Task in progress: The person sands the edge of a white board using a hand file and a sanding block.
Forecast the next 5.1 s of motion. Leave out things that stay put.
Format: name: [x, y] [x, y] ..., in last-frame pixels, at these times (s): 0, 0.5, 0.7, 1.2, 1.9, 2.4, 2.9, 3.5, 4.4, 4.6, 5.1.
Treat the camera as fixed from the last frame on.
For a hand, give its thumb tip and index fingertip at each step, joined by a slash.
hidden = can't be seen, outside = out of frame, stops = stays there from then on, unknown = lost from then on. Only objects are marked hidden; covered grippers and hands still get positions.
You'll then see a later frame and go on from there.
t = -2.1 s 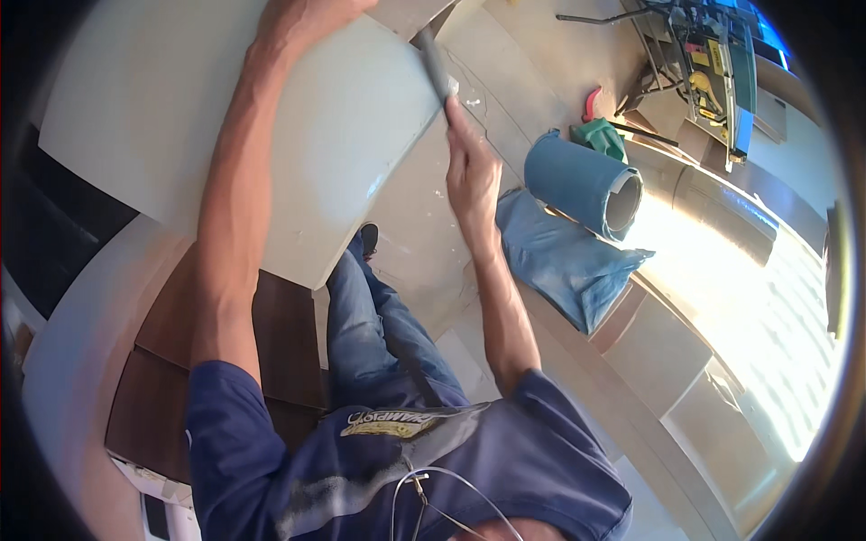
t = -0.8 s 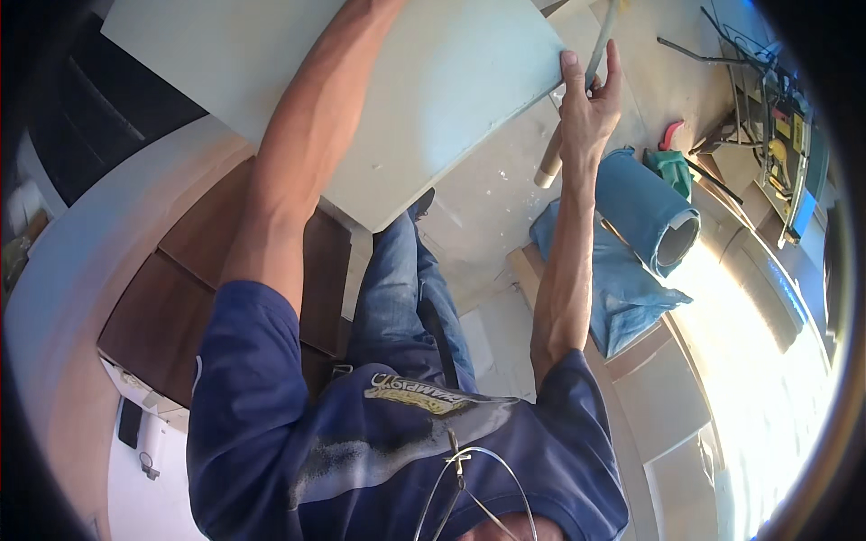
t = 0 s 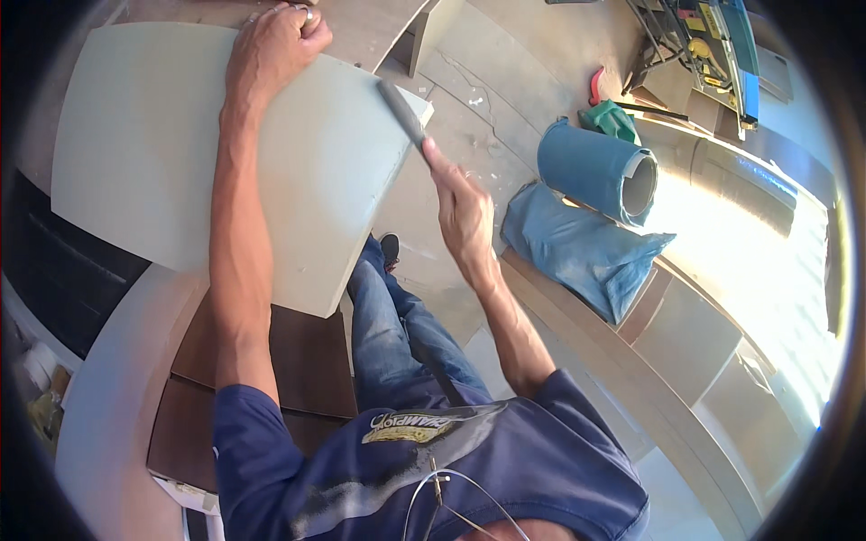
metal hand file with wooden handle: [430, 149] [426, 103] [428, 148] [429, 104] [418, 143] [441, 130] [467, 153] [468, 161] [461, 133] [440, 142] [467, 163]
white board: [237, 160] [237, 161] [237, 161] [236, 164] [233, 165] [234, 165] [211, 174] [200, 173] [203, 176] [212, 176] [218, 165]
left hand: [308, 31]/[284, 40] [318, 26]/[288, 37] [320, 25]/[289, 36] [320, 27]/[289, 39] [315, 32]/[287, 46] [314, 32]/[287, 44] [299, 45]/[279, 59] [295, 53]/[280, 66] [296, 50]/[280, 63] [299, 47]/[282, 62] [313, 26]/[296, 37]
right hand: [436, 163]/[424, 132] [435, 139]/[421, 106] [435, 159]/[422, 128] [440, 138]/[429, 107] [430, 158]/[415, 128] [428, 125]/[419, 105] [477, 174]/[462, 141] [475, 171]/[458, 130] [448, 149]/[439, 114] [433, 157]/[419, 123] [445, 172]/[437, 144]

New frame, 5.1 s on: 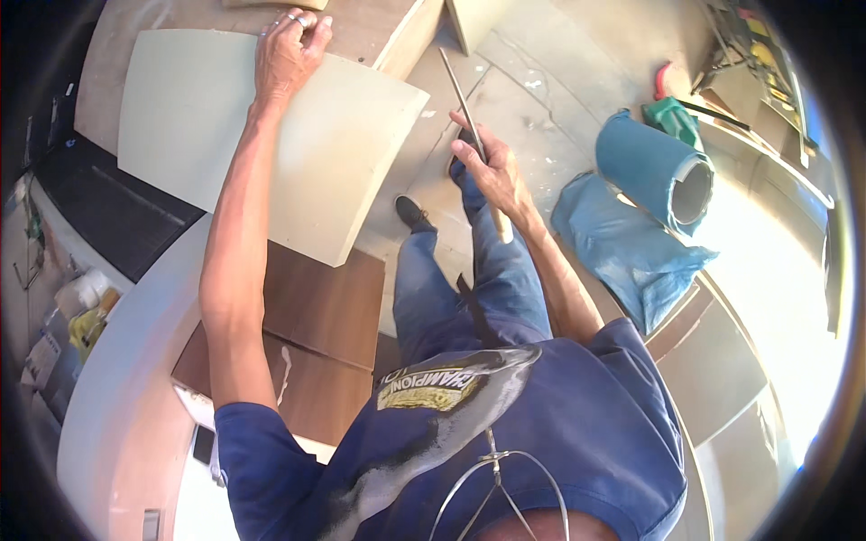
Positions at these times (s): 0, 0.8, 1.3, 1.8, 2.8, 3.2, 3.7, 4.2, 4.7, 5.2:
metal hand file with wooden handle: [478, 143] [469, 258] [495, 239] [435, 98] [465, 137] [496, 170] [480, 129] [480, 134] [492, 150] [414, 264]
white board: [260, 135] [235, 139] [235, 139] [235, 139] [292, 132] [277, 154] [277, 153] [282, 152] [314, 150] [344, 167]
left hand: [327, 25]/[314, 35] outside outside [118, 528]/[131, 536] [363, 73]/[354, 74] [288, 44]/[288, 40] [286, 51]/[286, 47] [286, 51]/[288, 45] [299, 37]/[290, 32] [266, 162]/[243, 139]
right hand: [452, 150]/[453, 124] [441, 258]/[447, 221] [455, 223]/[464, 190] [422, 101]/[424, 81] [433, 138]/[441, 145] [507, 188]/[501, 145] [498, 155]/[482, 120] [497, 152]/[485, 120] [490, 163]/[484, 139] [419, 270]/[405, 254]

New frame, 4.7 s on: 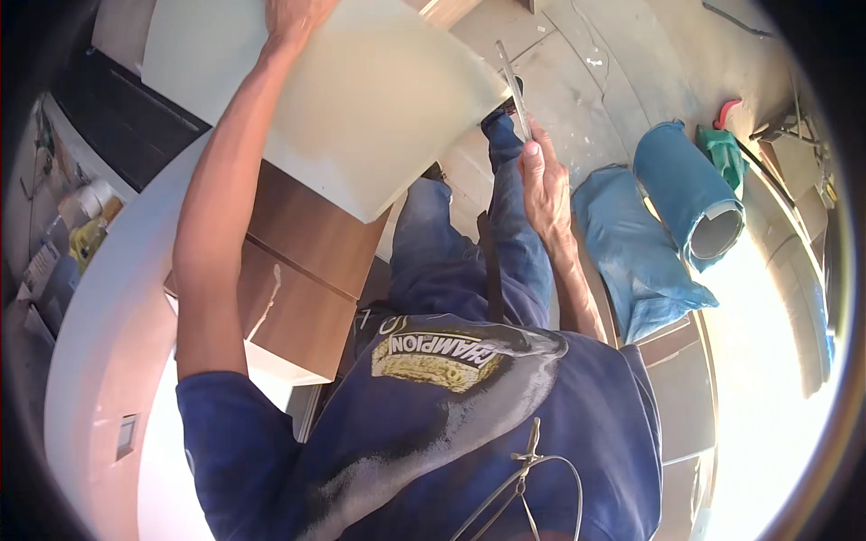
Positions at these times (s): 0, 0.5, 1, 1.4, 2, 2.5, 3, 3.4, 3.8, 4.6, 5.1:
metal hand file with wooden handle: [526, 131] [415, 220] [410, 199] [409, 147] [409, 125] [375, 174] [362, 177] [361, 191] [359, 181] [377, 148] [370, 175]
white board: [332, 84] [362, 106] [379, 114] [381, 111] [290, 45] [341, 81] [345, 96] [343, 97] [346, 97] [363, 103] [339, 102]
left hand: outside [275, 94]/[253, 68] [268, 92]/[239, 72] [265, 93]/[240, 73] [241, 89]/[212, 85] [253, 90]/[236, 73] [249, 95]/[239, 78] [250, 93]/[238, 75] [253, 87]/[245, 67] [257, 89]/[247, 69] [244, 101]/[232, 83]
right hand: [520, 146]/[521, 115] [419, 227]/[409, 209] [412, 205]/[401, 184] [413, 165]/[407, 137] [395, 124]/[403, 89] [385, 188]/[369, 166] [367, 188]/[351, 169] [369, 201]/[354, 182] [367, 191]/[354, 171] [382, 162]/[368, 141] [376, 180]/[361, 162]

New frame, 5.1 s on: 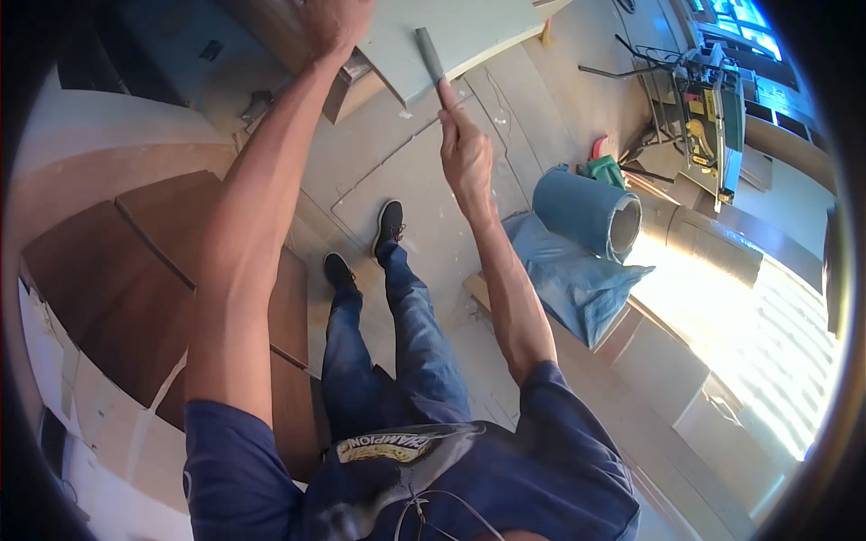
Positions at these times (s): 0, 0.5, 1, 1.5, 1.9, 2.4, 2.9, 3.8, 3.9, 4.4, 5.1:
metal hand file with wooden handle: [448, 95] [433, 84] [432, 93] [440, 127] [417, 119] [452, 128] [479, 142] [431, 105] [425, 117] [467, 79] [496, 66]
white board: [440, 24] [451, 40] [452, 35] [439, 39] [444, 33] [440, 21] [439, 23] [440, 31] [440, 26] [440, 29] [435, 16]
right hand: [452, 102]/[450, 76] [437, 117]/[431, 86] [428, 114]/[424, 82] [421, 144]/[442, 100] [421, 131]/[413, 98] [452, 136]/[457, 105] [491, 123]/[462, 111] [429, 131]/[430, 96] [425, 132]/[426, 97] [464, 96]/[464, 67] [489, 69]/[497, 44]

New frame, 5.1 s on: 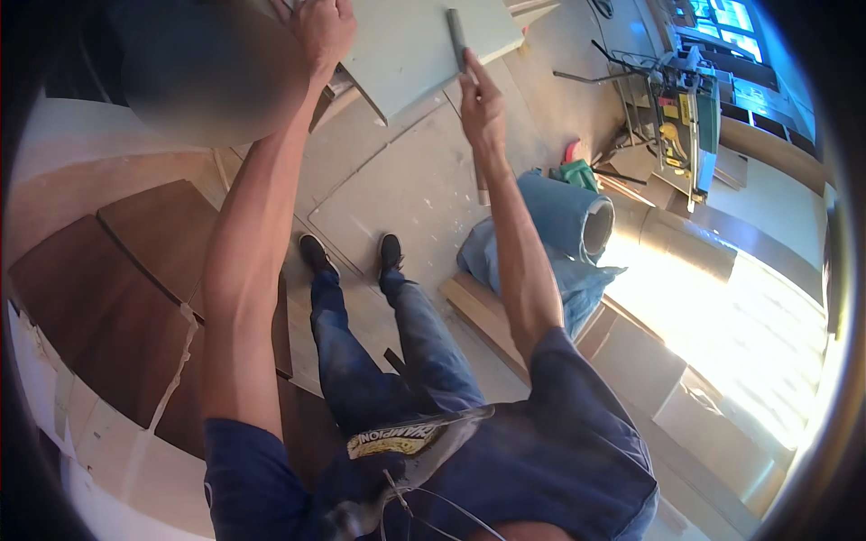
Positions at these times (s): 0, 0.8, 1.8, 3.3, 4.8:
metal hand file with wooden handle: [470, 84] [534, 4] outside stops
sanding block with dark sandpaper: hidden outside outside [486, 77] [446, 80]
white board: [413, 34] outside outside stops
left hand: outside [307, 12]/outside [356, 66]/[341, 42] [420, 115]/[418, 104] [448, 99]/[420, 93]
right hand: [463, 87]/[472, 62] [523, 11]/outside outside [490, 84]/[449, 65] [454, 94]/[413, 80]

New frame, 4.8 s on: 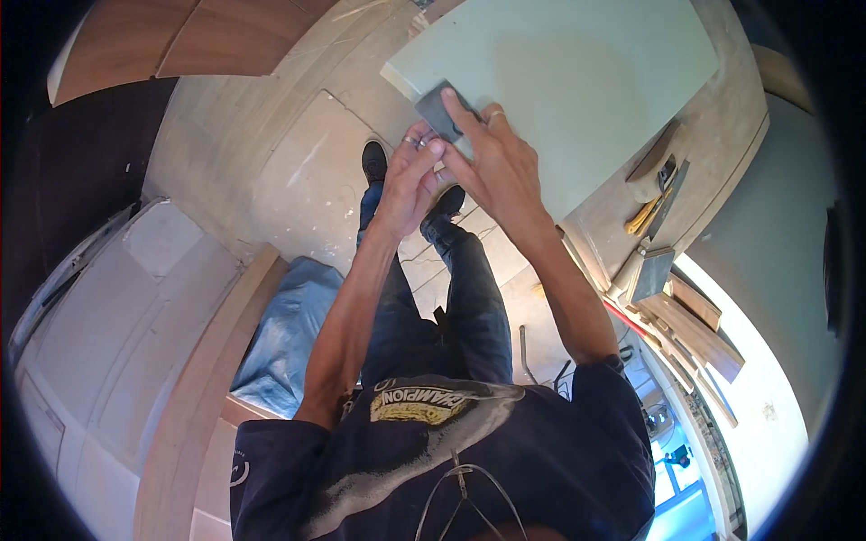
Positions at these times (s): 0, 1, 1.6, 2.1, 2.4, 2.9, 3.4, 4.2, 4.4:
sanding block with dark sandpaper: [451, 119] [442, 102] [431, 94] [433, 97] [430, 103] [429, 107] [419, 107] [511, 290] [504, 270]
left hand: [434, 142]/[441, 121] [434, 122]/[443, 110] [435, 125]/[434, 98] [393, 80]/[389, 57] [394, 80]/[389, 61] [395, 79]/[388, 60] [387, 76]/[379, 56] [427, 127]/[421, 116] [420, 133]/[425, 127]
right hand: [443, 150]/[449, 96] [436, 135]/[442, 81] [427, 123]/[437, 72] [428, 125]/[438, 75] [425, 132]/[436, 81] [418, 132]/[432, 81] [400, 126]/[421, 75] [508, 270]/[510, 270] [506, 247]/[501, 248]

